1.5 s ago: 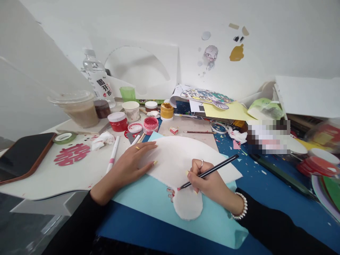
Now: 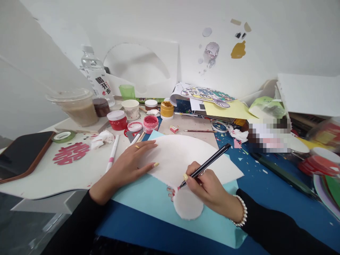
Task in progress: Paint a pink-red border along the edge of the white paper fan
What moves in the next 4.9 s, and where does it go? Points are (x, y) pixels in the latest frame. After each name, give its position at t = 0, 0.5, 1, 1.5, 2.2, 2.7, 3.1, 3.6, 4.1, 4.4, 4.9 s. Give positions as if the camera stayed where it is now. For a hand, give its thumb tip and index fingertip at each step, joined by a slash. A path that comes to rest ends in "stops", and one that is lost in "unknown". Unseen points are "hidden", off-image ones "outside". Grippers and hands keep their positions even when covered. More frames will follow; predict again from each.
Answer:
black paintbrush: (205, 166) (202, 167) (203, 167) (202, 169) (224, 184) (222, 189) (220, 185) (225, 200) (223, 202) stops
right hand: (186, 176)/(190, 185) (185, 178)/(190, 186) (185, 179)/(188, 188) (185, 182)/(188, 188) (194, 178)/(203, 182) (190, 186)/(198, 186) (190, 186)/(193, 188) (190, 196)/(192, 194) stops

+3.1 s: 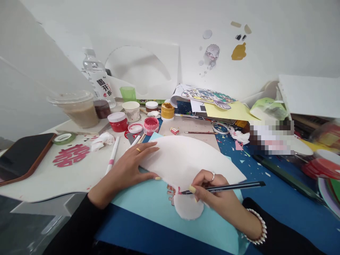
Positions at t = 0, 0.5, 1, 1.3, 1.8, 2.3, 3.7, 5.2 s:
black paintbrush: (222, 188) (227, 204) (226, 207) (226, 207) (226, 207) (226, 207) (218, 180) (218, 183)
right hand: (191, 189)/(194, 191) (191, 199)/(193, 198) (192, 200)/(193, 200) (192, 199)/(192, 199) (193, 199)/(194, 199) (192, 200)/(194, 200) (190, 186)/(192, 190) (189, 193)/(191, 196)

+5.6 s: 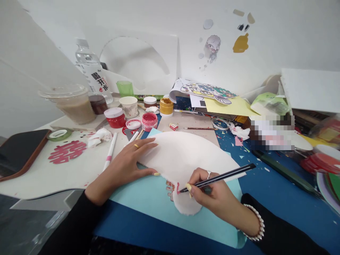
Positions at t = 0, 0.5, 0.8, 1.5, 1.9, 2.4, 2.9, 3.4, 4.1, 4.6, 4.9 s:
black paintbrush: (217, 178) (217, 177) (218, 177) (217, 177) (216, 178) (216, 178) (215, 179) (239, 160) (243, 153) (260, 155) (261, 158)
white paper fan: (186, 161) (187, 161) (187, 161) (186, 161) (186, 161) (186, 161) (186, 161) (186, 161) (183, 161) (179, 159) (178, 162)
light blue paper sheet: (172, 201) (172, 201) (172, 201) (172, 201) (172, 201) (172, 201) (172, 201) (172, 201) (172, 201) (168, 203) (164, 207)
left hand: (156, 172)/(158, 145) (156, 173)/(158, 145) (156, 173)/(157, 145) (156, 172)/(158, 145) (156, 172)/(158, 145) (156, 172)/(158, 145) (156, 172)/(158, 145) (156, 171)/(156, 145) (150, 166)/(148, 135) (142, 166)/(137, 134) (139, 170)/(135, 137)
right hand: (188, 189)/(191, 192) (188, 186)/(190, 190) (189, 184)/(191, 188) (188, 185)/(190, 188) (188, 188)/(189, 192) (188, 190)/(190, 193) (188, 192)/(191, 195) (211, 157)/(210, 161) (221, 147)/(215, 150) (229, 144)/(224, 143) (230, 144)/(224, 144)

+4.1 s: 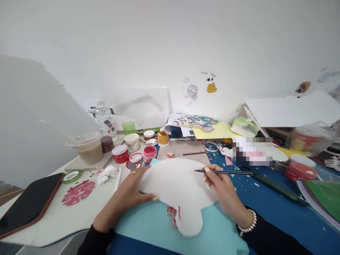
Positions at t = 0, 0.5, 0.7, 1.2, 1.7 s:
black paintbrush: (224, 172) (236, 172) (237, 174) (236, 183) (236, 168)
white paper fan: (182, 186) (178, 185) (177, 187) (174, 186) (171, 171)
light blue paper sheet: (174, 227) (171, 227) (169, 231) (167, 229) (169, 217)
left hand: (154, 196)/(150, 167) (147, 196)/(142, 167) (145, 200)/(141, 170) (143, 198)/(131, 165) (140, 196)/(119, 165)
right hand: (207, 169)/(205, 172) (213, 166)/(211, 165) (213, 166)/(211, 166) (212, 168)/(208, 165) (221, 157)/(222, 149)

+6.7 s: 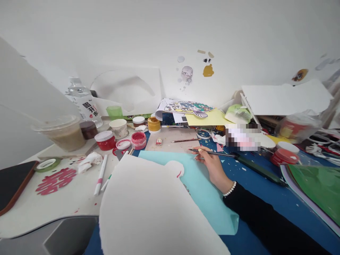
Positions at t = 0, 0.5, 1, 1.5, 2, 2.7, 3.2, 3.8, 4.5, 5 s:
black paintbrush: (211, 153) (208, 154) (209, 150) (200, 149) (199, 149) (198, 149) (198, 149) (201, 153) (198, 151) (201, 154)
right hand: (199, 149)/(196, 148) (197, 149)/(191, 154) (198, 145)/(199, 152) (180, 151)/(187, 156) (184, 154)/(188, 157) (184, 155)/(188, 157) (184, 156)/(189, 158) (182, 154)/(190, 157) (181, 153)/(186, 156) (182, 156)/(189, 157)

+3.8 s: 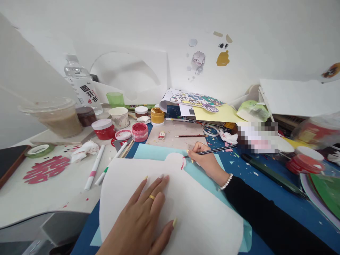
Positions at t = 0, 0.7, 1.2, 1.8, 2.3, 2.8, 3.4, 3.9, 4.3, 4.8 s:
left hand: (170, 222)/(173, 191) (175, 227)/(174, 189) stops

